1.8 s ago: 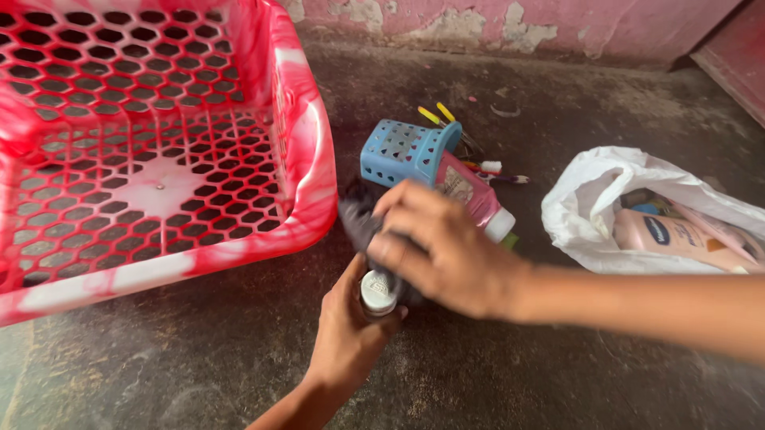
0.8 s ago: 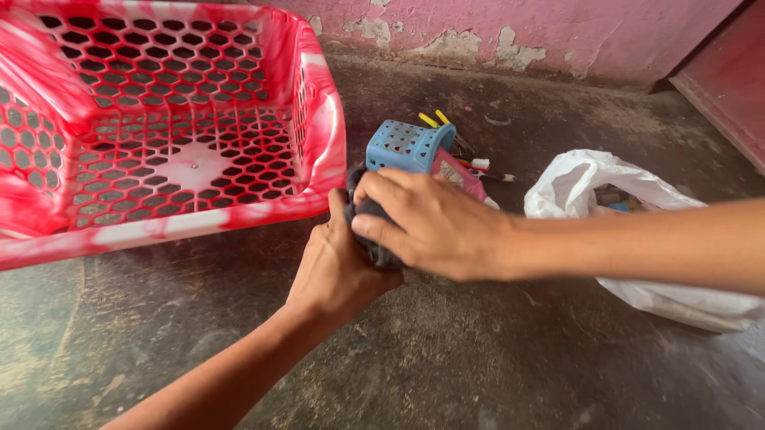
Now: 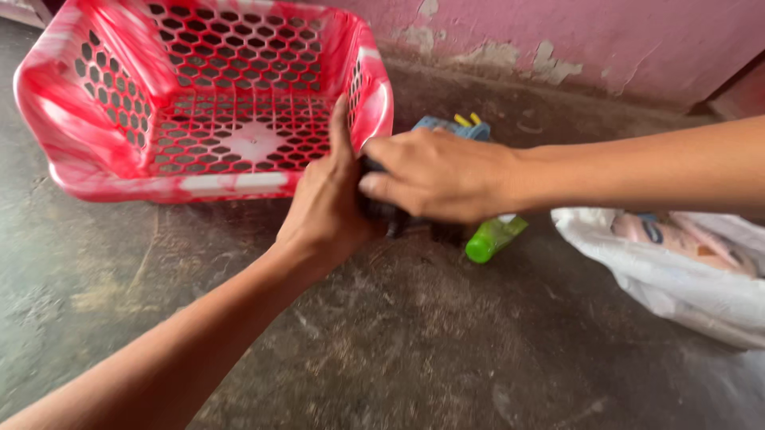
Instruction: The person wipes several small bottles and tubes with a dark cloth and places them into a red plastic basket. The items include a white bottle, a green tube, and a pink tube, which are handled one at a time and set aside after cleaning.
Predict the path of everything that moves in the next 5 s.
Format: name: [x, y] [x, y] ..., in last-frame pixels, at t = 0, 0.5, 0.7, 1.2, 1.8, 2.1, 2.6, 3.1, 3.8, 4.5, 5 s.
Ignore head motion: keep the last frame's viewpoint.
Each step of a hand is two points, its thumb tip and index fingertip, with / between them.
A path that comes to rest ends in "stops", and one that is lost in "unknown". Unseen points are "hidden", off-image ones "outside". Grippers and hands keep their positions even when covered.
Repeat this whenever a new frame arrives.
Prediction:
white plastic bottle: hidden [423, 203] [423, 204] [425, 207] [408, 233] [430, 164] [447, 167] [405, 154] [405, 142] [388, 172] [451, 164]
dark cloth: [388, 205] [456, 221] [423, 191] [453, 225] [417, 232] [457, 231] [472, 207] [427, 205] [435, 136] [488, 127] [464, 108]
left hand: [381, 214]/[327, 96] [390, 209]/[405, 92] [387, 196]/[375, 80] [398, 215]/[404, 97] [386, 215]/[394, 127] [441, 198]/[404, 146] [422, 134]/[460, 180] [380, 143]/[421, 162] [389, 149]/[431, 157] [349, 137]/[383, 150] [415, 132]/[459, 146]
right hand: [372, 185]/[393, 167] [423, 153]/[410, 183] [404, 158]/[424, 152] [412, 165]/[411, 194] [399, 205]/[411, 211] [447, 155]/[432, 183] [451, 123]/[435, 133] [425, 218]/[423, 161] [432, 140]/[432, 115] [475, 61]/[460, 105] [434, 42]/[434, 71]

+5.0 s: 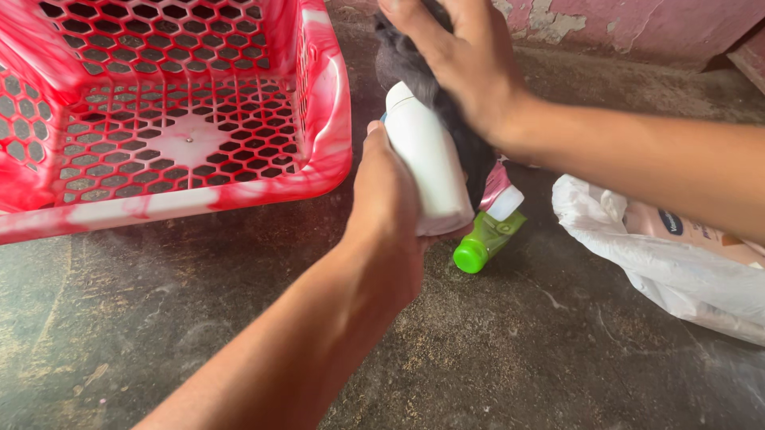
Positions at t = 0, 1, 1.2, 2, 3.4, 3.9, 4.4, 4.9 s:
white plastic bottle: [428, 161] [429, 202] [431, 196] [393, 208] [399, 181] [396, 152] [371, 62] [354, 170]
dark cloth: [436, 90] [399, 132] [479, 227] [428, 190] [356, 41] outside [568, 164] [585, 124]
left hand: [377, 124]/[437, 137] [410, 184]/[402, 160] [411, 171]/[395, 200] [359, 133]/[394, 146] [354, 109]/[394, 92] [386, 59]/[452, 129] outside/[405, 34] [356, 109]/[385, 146]
right hand: outside/[394, 40] [404, 126]/[421, 149] [407, 123]/[398, 159] [396, 175]/[392, 141] [364, 23]/[359, 54] outside [515, 98]/[488, 152] [553, 16]/[527, 60]

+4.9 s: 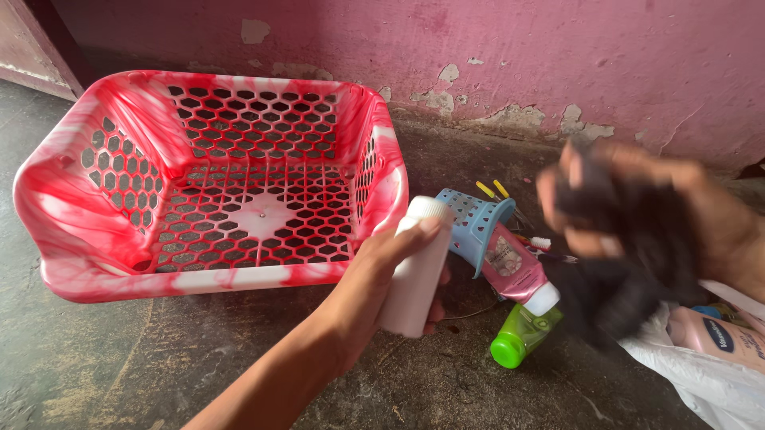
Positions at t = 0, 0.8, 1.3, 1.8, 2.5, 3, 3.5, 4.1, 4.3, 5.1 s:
white plastic bottle: [416, 269] [396, 346] [436, 372] [393, 317] [384, 324] [384, 322] [378, 327] [389, 332] [376, 328] [439, 409]
dark cloth: [622, 251] [585, 422] [585, 422] [585, 422] [585, 422] [585, 422] [509, 377] [473, 351] [446, 368] [469, 354]
left hand: [426, 224]/[441, 247] [417, 359]/[406, 327] [462, 398]/[451, 362] [410, 342]/[398, 298] [396, 349]/[387, 297] [397, 347]/[384, 302] [398, 345]/[379, 295] [411, 327]/[388, 301] [370, 289]/[381, 311] [419, 347]/[451, 365]
right hand: [588, 163]/[566, 192] [480, 356]/[470, 328] [474, 380]/[438, 339] [475, 344]/[457, 310] [499, 336]/[479, 331] [534, 401]/[545, 396] [506, 351]/[495, 335] [476, 345]/[462, 328] [485, 397]/[449, 371] [479, 400]/[450, 345]

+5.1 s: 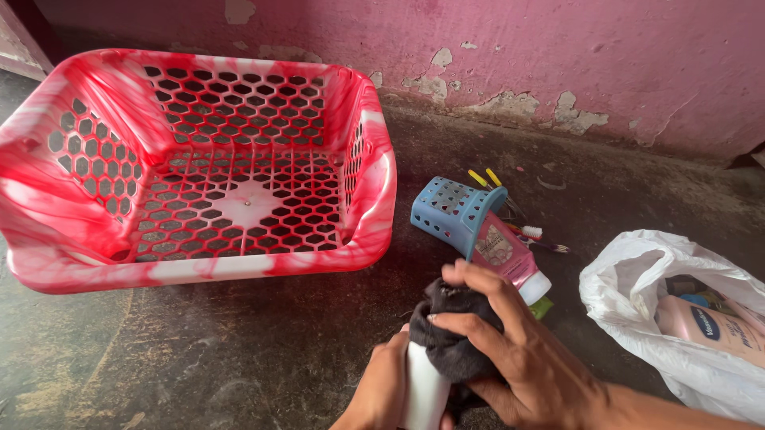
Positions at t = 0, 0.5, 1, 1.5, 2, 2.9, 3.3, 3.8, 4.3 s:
white plastic bottle: [426, 388] [461, 382] [448, 377] [468, 357] [473, 351] [419, 343] [477, 355] [437, 307] [502, 363]
dark cloth: [454, 332] [517, 377] [526, 407] [526, 407] [526, 407] [494, 368] [432, 256] [486, 281] [550, 413]
left hand: [407, 328]/[438, 345] [450, 338]/[443, 351] [464, 368]/[462, 361] [497, 405]/[488, 365] [497, 392]/[486, 373] [410, 298]/[427, 327] [446, 285]/[477, 311] [426, 243]/[408, 301] [507, 336]/[466, 330]
right hand: [464, 378]/[436, 324] [462, 328]/[455, 337] [527, 395]/[504, 358] [518, 376]/[507, 334] [480, 323]/[484, 313] [528, 364]/[487, 346] [451, 250]/[443, 233] [499, 268]/[479, 254] [470, 300]/[459, 357]

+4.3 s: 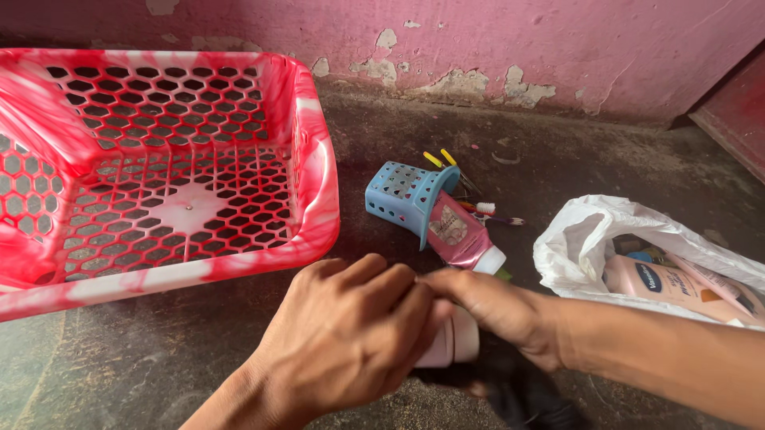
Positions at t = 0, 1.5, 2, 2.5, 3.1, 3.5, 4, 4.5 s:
white plastic bottle: [442, 342] [372, 183] [322, 211] [272, 240] outside outside outside outside
dark cloth: [508, 382] [425, 229] [358, 221] [334, 331] [354, 279] [350, 272] [427, 246] [483, 192]
left hand: [445, 314]/[407, 313] [346, 174]/[342, 196] [300, 176]/[354, 174] [230, 216]/[261, 232] outside outside outside [459, 368]/[434, 297]
right hand: [420, 282]/[414, 340] [397, 169]/[369, 174] [352, 192]/[330, 144] [330, 276]/[302, 298] [341, 254]/[317, 271] [340, 241]/[319, 261] [434, 214]/[400, 235] [504, 160]/[474, 178]

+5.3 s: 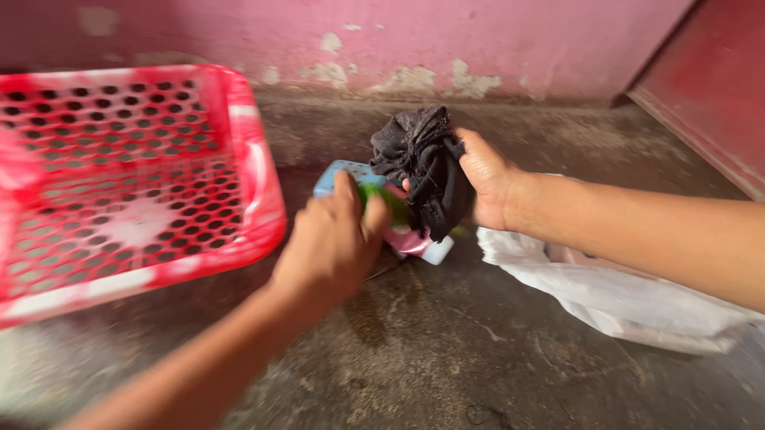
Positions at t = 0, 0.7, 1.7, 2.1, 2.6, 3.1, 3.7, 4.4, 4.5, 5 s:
dark cloth: [424, 167] [207, 298] [303, 297] [266, 326] [291, 320] [221, 285] [295, 322] [312, 419] [316, 410] [168, 340]
green tube: [385, 203] [183, 327] [279, 367] [249, 298] [261, 310] [258, 376] [195, 411] [249, 391] [254, 390] [145, 246]
left hand: [370, 218]/[358, 191] [66, 287]/[152, 291] [232, 320]/[277, 314] [228, 295]/[277, 286] [210, 265]/[255, 257] [212, 293]/[262, 271] [253, 360]/[252, 316] [241, 399]/[236, 333] [244, 417]/[250, 347] [111, 256]/[228, 257]
right hand: [433, 129]/[407, 153] [137, 267]/[158, 268] [311, 290]/[320, 280] [288, 361]/[284, 304] [292, 336]/[303, 297] [237, 282]/[232, 250] [303, 330]/[296, 295] [302, 347]/[279, 360] [305, 346]/[285, 360] [176, 369]/[193, 301]

